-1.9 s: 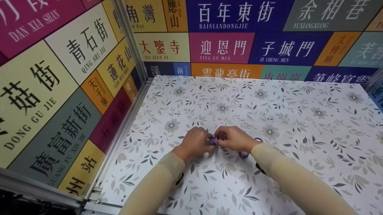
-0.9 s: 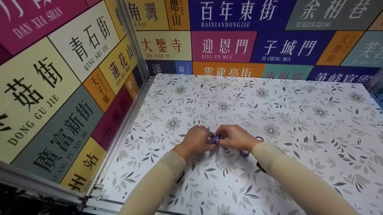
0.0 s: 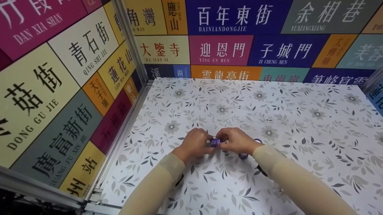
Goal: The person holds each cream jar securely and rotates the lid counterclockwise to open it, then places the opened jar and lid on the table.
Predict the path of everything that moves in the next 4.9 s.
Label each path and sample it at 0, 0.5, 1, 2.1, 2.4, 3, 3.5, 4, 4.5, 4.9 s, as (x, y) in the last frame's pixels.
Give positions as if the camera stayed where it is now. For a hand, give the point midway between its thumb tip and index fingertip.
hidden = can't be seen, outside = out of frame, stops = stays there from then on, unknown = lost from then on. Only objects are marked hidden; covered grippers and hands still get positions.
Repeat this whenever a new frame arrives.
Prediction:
purple jar lid with white liner: (218, 142) (219, 143) (218, 146) (220, 149) (216, 150) (215, 150) (217, 150) stops
right hand: (222, 139) (223, 141) (221, 144) (224, 146) (227, 145) (218, 147) (221, 148) stops

